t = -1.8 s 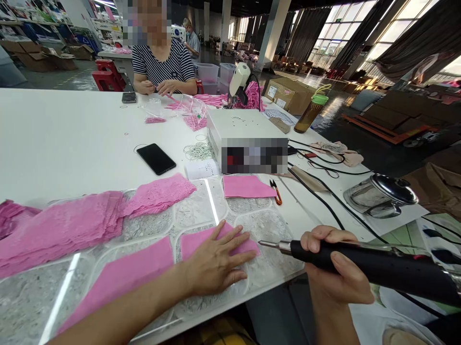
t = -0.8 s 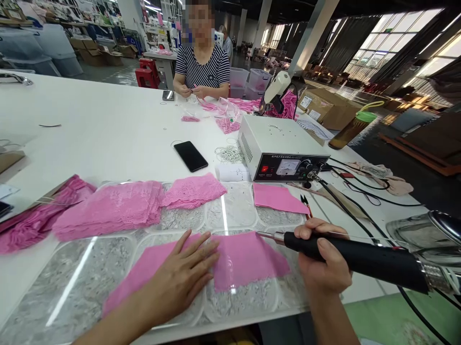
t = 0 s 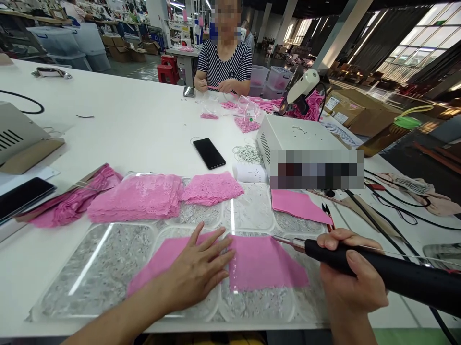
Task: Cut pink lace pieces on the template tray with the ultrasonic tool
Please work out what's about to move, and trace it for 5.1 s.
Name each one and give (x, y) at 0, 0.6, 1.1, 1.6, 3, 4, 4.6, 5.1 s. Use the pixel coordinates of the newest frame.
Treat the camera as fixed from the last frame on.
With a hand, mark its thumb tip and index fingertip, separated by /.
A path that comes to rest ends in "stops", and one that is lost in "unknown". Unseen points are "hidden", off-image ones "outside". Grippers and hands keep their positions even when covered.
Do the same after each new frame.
black ultrasonic hand tool: (382, 269) (421, 289) (404, 283) (415, 289) (457, 322) (375, 274) (366, 267) (341, 259)
right hand: (348, 254)/(347, 247) (373, 268)/(369, 256) (366, 265)/(362, 254) (376, 272)/(371, 260) (406, 296)/(399, 282) (341, 257)/(339, 246) (329, 251)/(327, 246) (310, 249)/(309, 241)

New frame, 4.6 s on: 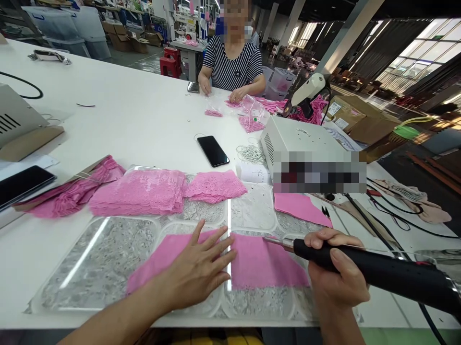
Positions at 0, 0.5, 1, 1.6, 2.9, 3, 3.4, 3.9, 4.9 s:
black ultrasonic hand tool: (371, 268) (348, 260) (334, 257) (315, 251) (319, 260) (319, 260) (318, 260) (332, 273) (421, 306)
left hand: (227, 271)/(237, 255) (230, 274)/(237, 254) (229, 277)/(236, 256) (233, 282)/(236, 256) (214, 279)/(231, 280) (213, 279)/(231, 280) (215, 279)/(233, 279) (213, 283)/(229, 288) (234, 284)/(240, 288)
right hand: (334, 252)/(332, 247) (316, 249)/(316, 241) (304, 245)/(305, 238) (289, 240)/(288, 231) (294, 250)/(291, 242) (294, 250)/(290, 242) (291, 251)/(289, 245) (305, 267)/(300, 256) (418, 297)/(412, 282)

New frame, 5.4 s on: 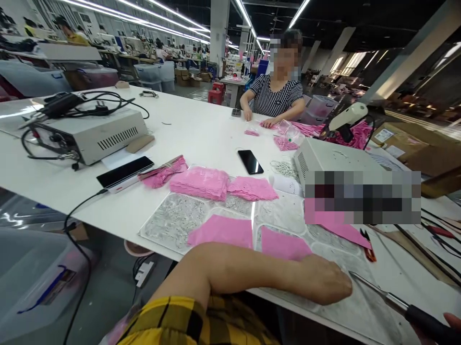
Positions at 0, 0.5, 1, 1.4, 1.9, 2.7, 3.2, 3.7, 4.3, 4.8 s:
black ultrasonic hand tool: (437, 323) (397, 324) stops
pink lined lace panel: (285, 244) (244, 234) (227, 236) (224, 236) (225, 223) (205, 184) (196, 177) stops
pink lined lace panel: (223, 232) (223, 232) (228, 240) (224, 239) (228, 226) (206, 187) hidden hidden hidden hidden
pink lace piece: hidden hidden hidden hidden hidden hidden (247, 188) (246, 188) (248, 188) (225, 229)
left hand: (334, 284)/(337, 294) (232, 211)/(235, 206) (197, 232)/(204, 232) (192, 246)/(198, 239) (196, 207)/(198, 213) (208, 178)/(210, 180) (238, 184)/(238, 179) (240, 181)/(241, 175) (229, 188)/(229, 193) (220, 201)/(220, 205)

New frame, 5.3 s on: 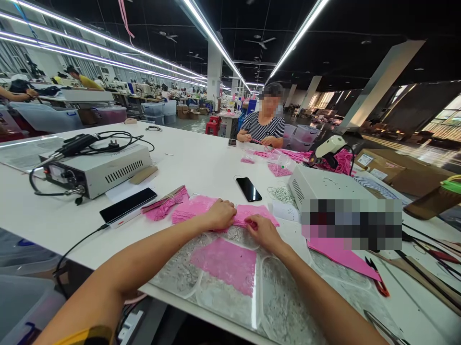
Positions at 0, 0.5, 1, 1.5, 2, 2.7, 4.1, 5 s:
pink lace piece: (252, 215) (252, 214) (251, 214) (248, 214) (275, 198) (299, 281) (290, 279) (293, 276)
left hand: (234, 221)/(234, 213) (234, 221)/(233, 215) (235, 217)/(235, 210) (241, 208)/(239, 208) (268, 214)/(263, 207) (241, 251)/(244, 256) (204, 278)/(218, 264) (294, 239)/(292, 237)
right hand: (250, 225)/(244, 223) (249, 224)/(244, 223) (249, 223)/(244, 223) (243, 208)/(242, 209) (288, 195)/(284, 194) (337, 301)/(335, 299) (297, 261)/(293, 261) (322, 249)/(316, 249)

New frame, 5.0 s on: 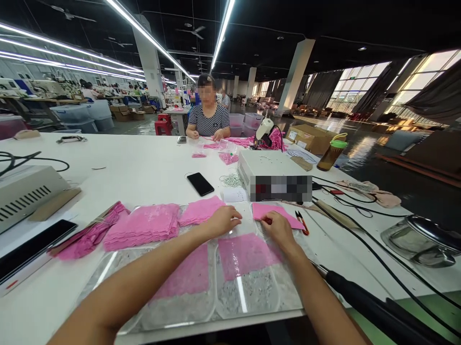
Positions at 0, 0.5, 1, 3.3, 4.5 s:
plain pink fabric piece: (275, 214) (275, 214) (276, 214) (268, 215) (253, 252)
plain pink fabric piece: (275, 213) (276, 214) (277, 213) (269, 213) (254, 250)
left hand: (241, 221)/(240, 220) (259, 215)/(257, 212) unknown
right hand: (265, 221)/(261, 222) (264, 221)/(261, 222) (264, 215)/(262, 216) (272, 223)/(266, 217) (286, 253)/(278, 244)

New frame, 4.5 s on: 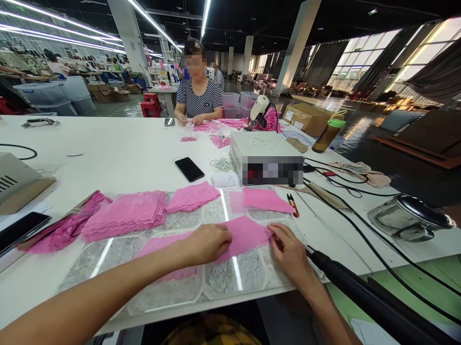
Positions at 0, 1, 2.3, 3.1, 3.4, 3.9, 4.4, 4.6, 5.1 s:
plain pink fabric piece: (241, 237) (232, 241) (228, 241) (228, 241) (228, 240) (235, 244) (257, 235) stops
plain pink fabric piece: (241, 235) (234, 238) (231, 239) (231, 238) (232, 238) (245, 235) (214, 232) (186, 238) (159, 265)
left hand: (225, 244)/(225, 252) (262, 231)/(265, 240) (266, 234)/(267, 234) (265, 233)/(269, 235) (263, 232)/(270, 234) (248, 221)/(252, 222) (203, 221)/(197, 223) (166, 234)/(164, 237) (114, 290)/(124, 288)
right hand: (274, 236)/(266, 227) (279, 237)/(273, 232) (275, 231)/(272, 225) (274, 231)/(270, 225) (275, 230)/(272, 224) (272, 237)/(267, 236) (225, 244)/(223, 233) (211, 245)/(204, 240) (187, 269)/(174, 275)

